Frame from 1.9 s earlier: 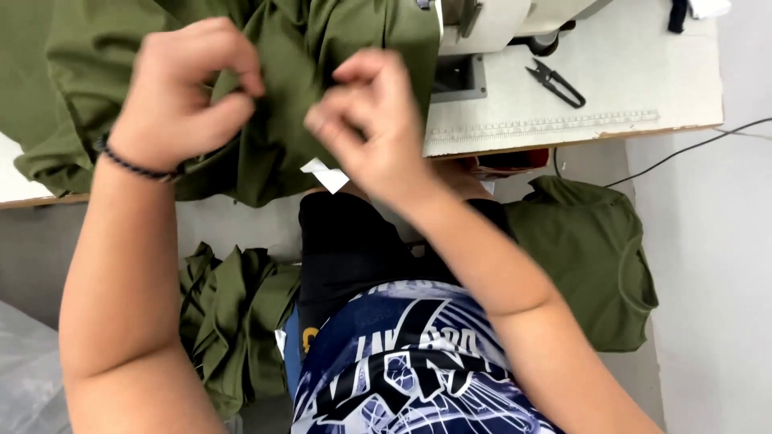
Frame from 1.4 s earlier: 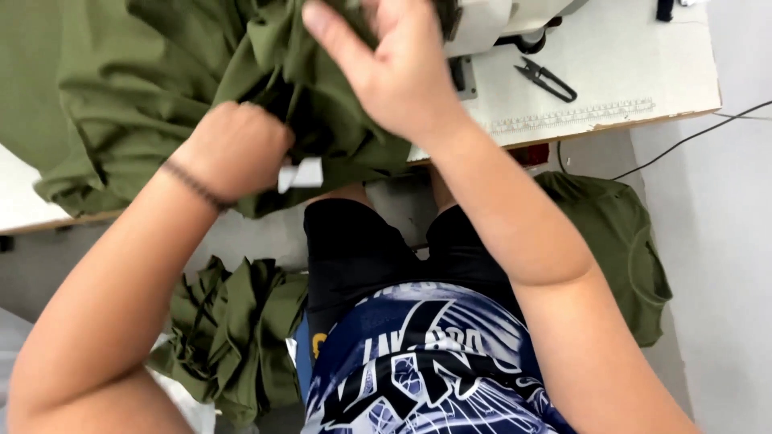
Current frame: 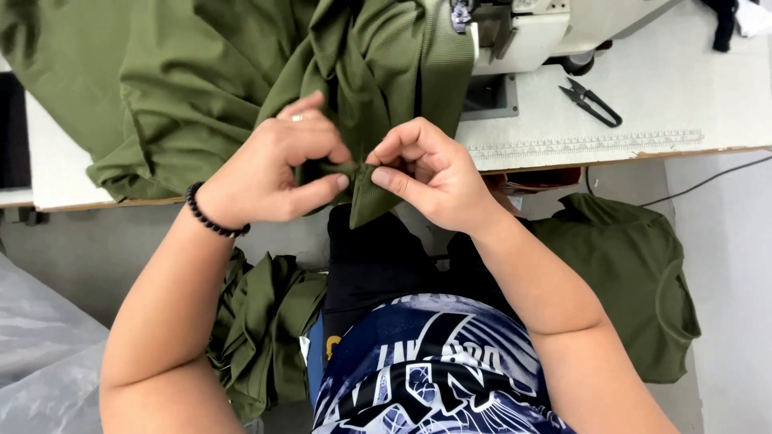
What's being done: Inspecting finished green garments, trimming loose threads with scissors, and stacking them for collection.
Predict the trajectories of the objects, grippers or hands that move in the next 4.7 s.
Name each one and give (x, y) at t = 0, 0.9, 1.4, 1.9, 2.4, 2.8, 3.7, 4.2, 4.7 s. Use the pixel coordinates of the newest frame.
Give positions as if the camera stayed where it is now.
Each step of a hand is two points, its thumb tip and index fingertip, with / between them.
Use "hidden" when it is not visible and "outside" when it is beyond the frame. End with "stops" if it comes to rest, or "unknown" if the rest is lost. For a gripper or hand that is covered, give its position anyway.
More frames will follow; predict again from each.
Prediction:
olive green ribbed shirt: (296, 84) (307, 112) (301, 116) (304, 115) (305, 116) (304, 120) (305, 123) (305, 114) (312, 113)
black thread snips: (591, 102) (591, 102) (591, 102) (591, 102) (591, 102) (591, 102) (591, 102) (591, 108) (428, 203)
left hand: (341, 178)/(344, 167) (355, 189)/(364, 197) (357, 191)/(364, 203) (349, 198)/(358, 207) (350, 198)/(358, 202) (356, 198)/(363, 204) (367, 200)/(374, 200) (387, 186)/(388, 184) (395, 188)/(397, 189)
right hand: (378, 175)/(382, 154) (385, 191)/(381, 172) (379, 203)/(380, 191) (382, 203)/(381, 208) (381, 203)/(382, 199) (379, 205)/(377, 193) (379, 195)/(380, 193) (591, 115)/(602, 91) (431, 209)/(418, 193)

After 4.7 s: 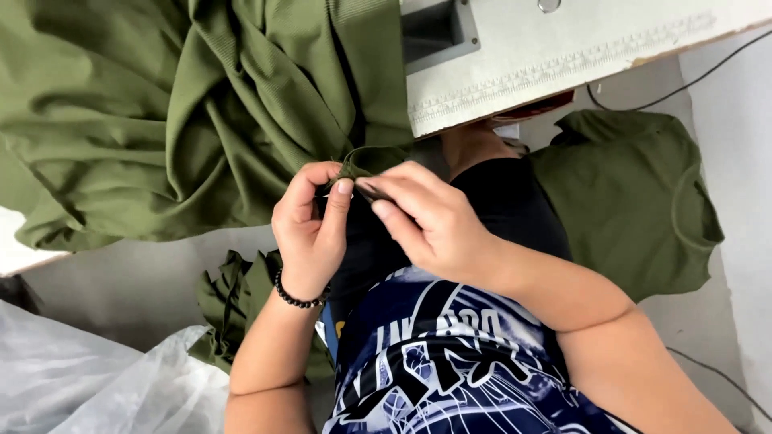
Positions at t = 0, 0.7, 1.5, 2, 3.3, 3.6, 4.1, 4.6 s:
olive green ribbed shirt: (217, 118) (228, 119) (228, 120) (229, 121) (232, 127) stops
black thread snips: (376, 193) (381, 189) (403, 174) (391, 194) stops
left hand: (342, 179)/(345, 179) (350, 184)/(351, 184) (362, 190)/(362, 193) stops
right hand: (382, 199)/(364, 184) (380, 194)/(366, 175) (402, 180)/(384, 168) (392, 201)/(374, 182) (389, 197)/(375, 185) stops

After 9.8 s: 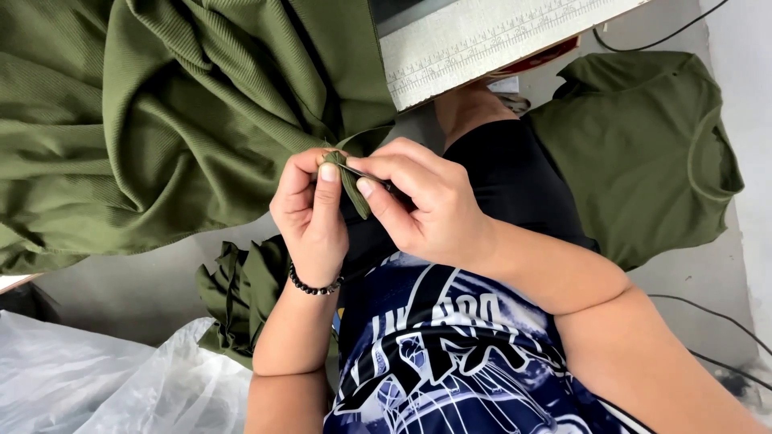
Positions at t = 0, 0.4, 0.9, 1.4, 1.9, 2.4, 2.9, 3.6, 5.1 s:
olive green ribbed shirt: (187, 121) (185, 124) (183, 124) (168, 131) (164, 130) (168, 136) (175, 136) stops
black thread snips: (379, 183) (385, 175) (390, 158) (383, 183) (375, 190) (395, 149) (412, 132) (419, 121) (416, 121)
left hand: (325, 165)/(339, 165) (328, 166)/(337, 167) (325, 162)/(339, 166) (331, 172)/(339, 169) (319, 165)/(329, 158) (338, 181)/(322, 172) (323, 167)/(332, 168) (335, 169)/(343, 177) (335, 172)/(339, 173)
right hand: (364, 175)/(348, 168) (365, 169)/(354, 177) (362, 162)/(351, 135) (345, 179)/(346, 173) (344, 189)/(343, 186) (341, 174)/(367, 160) (357, 159)/(382, 152) (361, 155)/(393, 146) (359, 159)/(389, 149)

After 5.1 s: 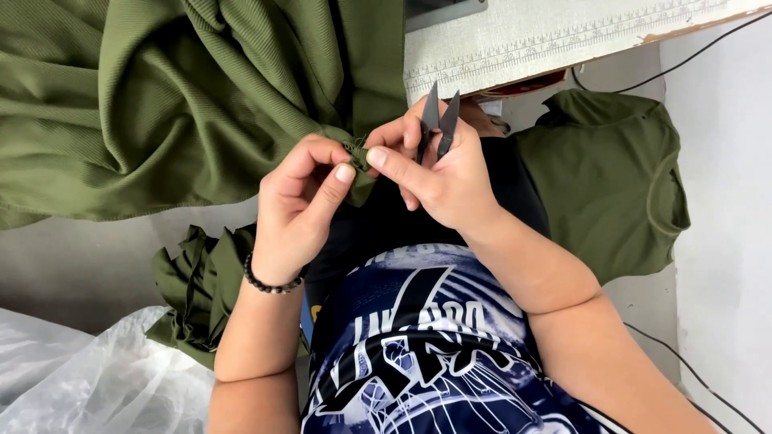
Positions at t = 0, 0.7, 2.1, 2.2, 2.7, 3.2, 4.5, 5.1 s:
olive green ribbed shirt: (191, 101) (174, 101) (167, 105) (174, 103) (183, 106) (190, 106) (195, 101) (190, 106)
black thread snips: (438, 123) (430, 144) (392, 173) (385, 151) (366, 193) (365, 189) (400, 170) (397, 182)
left hand: (348, 163)/(351, 164) (332, 178)/(341, 183) (315, 179)/(293, 139) (317, 177)/(288, 135) (334, 183)/(283, 139) (335, 183)/(283, 141) (347, 178)/(303, 158) (337, 167)/(298, 139)
right hand: (375, 152)/(407, 147) (371, 178)/(415, 160) (329, 173)/(331, 139) (372, 172)/(354, 133) (364, 198)/(340, 176) (364, 191)/(342, 173) (365, 171)/(360, 177) (348, 168)/(348, 166)

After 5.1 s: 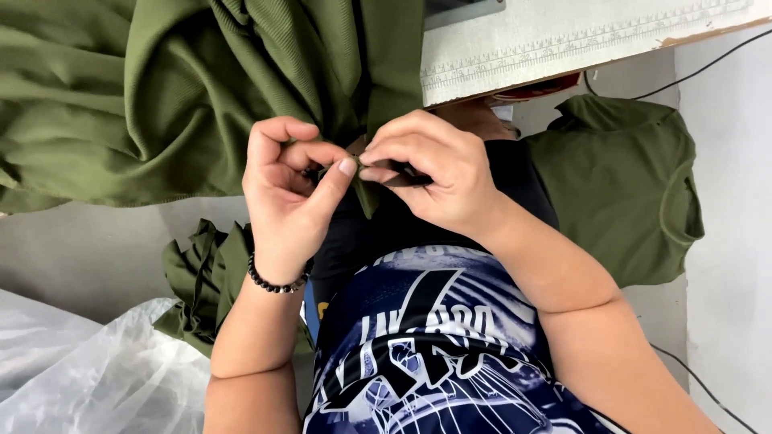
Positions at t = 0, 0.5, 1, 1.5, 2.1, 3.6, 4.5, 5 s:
olive green ribbed shirt: (207, 94) (205, 99) (202, 101) (204, 106) (202, 104) (210, 115) (212, 118) (212, 109)
black thread snips: (408, 176) (421, 176) (412, 193) (408, 207) (420, 218) (438, 139) (372, 184) (371, 183)
left hand: (349, 161)/(310, 132) (354, 157)/(313, 134) (363, 157)/(323, 137) (368, 163)/(375, 152) (377, 180)/(369, 166) (353, 179)/(356, 182) (352, 173)/(357, 173) (350, 177)/(353, 175)
right hand: (360, 161)/(359, 158) (375, 153)/(376, 156) (383, 149)/(378, 164) (390, 162)/(383, 165) (375, 175)/(396, 197) (375, 170)/(413, 155) (377, 190)/(361, 168) (375, 186)/(358, 167)

